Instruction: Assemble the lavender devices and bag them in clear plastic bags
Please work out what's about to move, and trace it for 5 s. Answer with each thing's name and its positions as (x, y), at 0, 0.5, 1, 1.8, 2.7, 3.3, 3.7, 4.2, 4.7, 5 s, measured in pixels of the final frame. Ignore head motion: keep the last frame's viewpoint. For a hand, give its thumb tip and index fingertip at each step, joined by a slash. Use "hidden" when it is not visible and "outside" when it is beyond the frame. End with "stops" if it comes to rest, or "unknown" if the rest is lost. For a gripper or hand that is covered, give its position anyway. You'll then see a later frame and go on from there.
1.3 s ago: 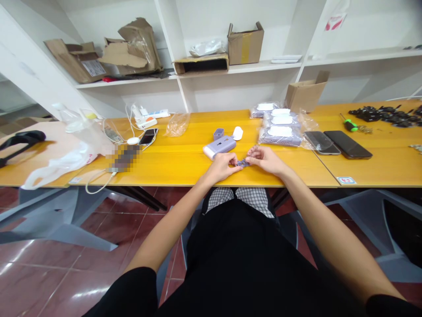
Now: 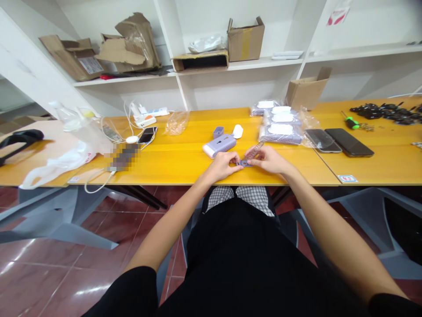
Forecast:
right hand: (245, 162)/(245, 158) (244, 166)/(244, 161) (244, 165)/(248, 161) (250, 168)/(250, 162) (247, 170)/(245, 164) (245, 169)/(247, 165) stops

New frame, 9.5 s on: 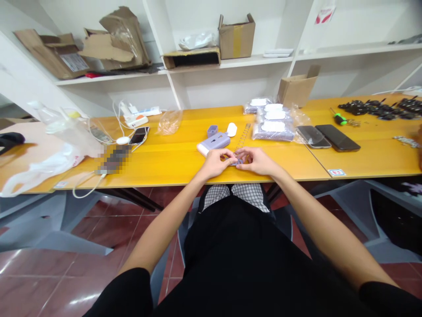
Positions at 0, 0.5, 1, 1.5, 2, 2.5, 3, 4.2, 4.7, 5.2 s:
short lavender end cap: (213, 130) (213, 130) (213, 130) (213, 130) (213, 130) (213, 130) (213, 130) (213, 128) (209, 127) (204, 120)
left hand: (237, 160)/(235, 160) (236, 162)/(237, 154) (234, 161)/(235, 153) (227, 160)/(230, 155) (227, 159)/(227, 151) (226, 159)/(227, 150) (227, 160)/(226, 150) (212, 126)/(206, 120) (210, 127)/(204, 122) (205, 120)/(199, 115)
right hand: (236, 167)/(234, 156) (236, 164)/(233, 151) (241, 159)/(237, 153) (241, 156)/(240, 156) (243, 158)/(240, 155) (248, 156)/(247, 146) stops

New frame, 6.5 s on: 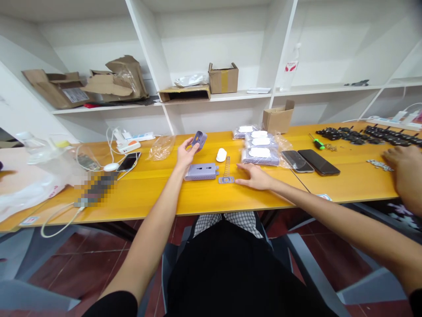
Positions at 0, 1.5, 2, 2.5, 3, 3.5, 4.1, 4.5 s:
lavender plate with metal spring: (226, 179) (231, 182) (230, 182) (230, 182) (229, 182) (230, 180) (229, 182) (224, 204)
short lavender end cap: (198, 140) (215, 150) (218, 152) (220, 157) (217, 157) (230, 160) (233, 166) (231, 172)
left hand: (200, 143)/(195, 138) (217, 160)/(210, 148) (218, 162)/(214, 149) (220, 167)/(217, 153) (214, 165)/(213, 154) (225, 166)/(228, 160) (230, 168)/(233, 166) (227, 175)/(232, 170)
right hand: (236, 181)/(236, 165) (225, 175)/(220, 176) (225, 175)/(221, 176) (225, 176)/(223, 177) (225, 181)/(225, 173) (232, 186)/(231, 175) (229, 168)/(229, 161) (228, 173)/(227, 168)

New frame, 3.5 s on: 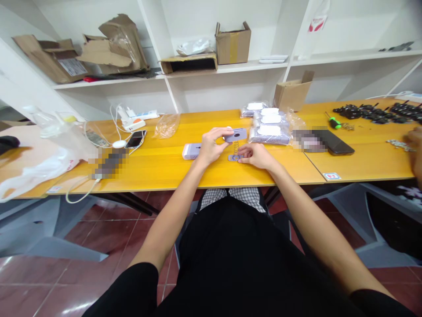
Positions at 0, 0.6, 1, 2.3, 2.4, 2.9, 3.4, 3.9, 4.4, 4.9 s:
lavender plate with metal spring: (235, 157) (235, 158) (229, 178) (225, 163) (225, 162) (224, 151) (235, 172) (231, 164) (228, 146) (228, 152)
short lavender end cap: (236, 136) (240, 141) (237, 148) (239, 146) (237, 145) (248, 140) (249, 150) (251, 147) (256, 144) (256, 146)
long lavender device body: (196, 151) (196, 151) (196, 151) (196, 151) (196, 151) (196, 151) (207, 147) (206, 151) stops
left hand: (231, 142)/(235, 135) (236, 144)/(239, 142) (232, 151)/(238, 146) (233, 150)/(230, 148) (233, 149)/(230, 147) (213, 134)/(212, 130) (206, 152)/(205, 143) (204, 163)/(204, 146) stops
right hand: (237, 163)/(237, 153) (235, 144)/(235, 137) (234, 149)/(233, 145) (236, 141)/(236, 140) (235, 140)/(235, 141) (250, 133)/(250, 135) (248, 153)/(246, 136) (249, 144)/(246, 137) (252, 144)/(257, 137) (252, 143)/(256, 137)

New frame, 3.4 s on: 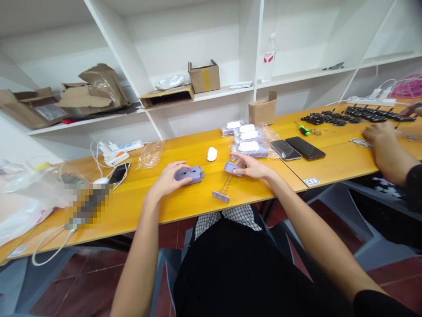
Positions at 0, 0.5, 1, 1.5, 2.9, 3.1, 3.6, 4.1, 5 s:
lavender plate with metal spring: (222, 195) (217, 187) (211, 170) (211, 177) (215, 186) (215, 186) (216, 179) (215, 186) (215, 186)
long lavender device body: (189, 176) (190, 179) (191, 180) (192, 179) (201, 185) (200, 185) (189, 180) (187, 179) (190, 178)
white oval piece: (212, 154) (212, 154) (212, 154) (212, 154) (212, 154) (212, 154) (212, 154) (208, 156) (199, 165)
left hand: (191, 178)/(190, 169) (191, 190)/(189, 171) (192, 190)/(192, 170) (192, 189)/(192, 170) (187, 195)/(193, 168) (190, 193)/(195, 169) (186, 191)/(186, 173) (186, 191)/(185, 172) (191, 186)/(187, 167)
right hand: (232, 173)/(227, 156) (232, 163)/(229, 157) (235, 163)/(238, 155) (234, 163)/(237, 156) (232, 169)/(234, 161) (233, 168)/(234, 161) (238, 163)/(236, 161) (204, 160)/(212, 152) (209, 169)/(201, 163)

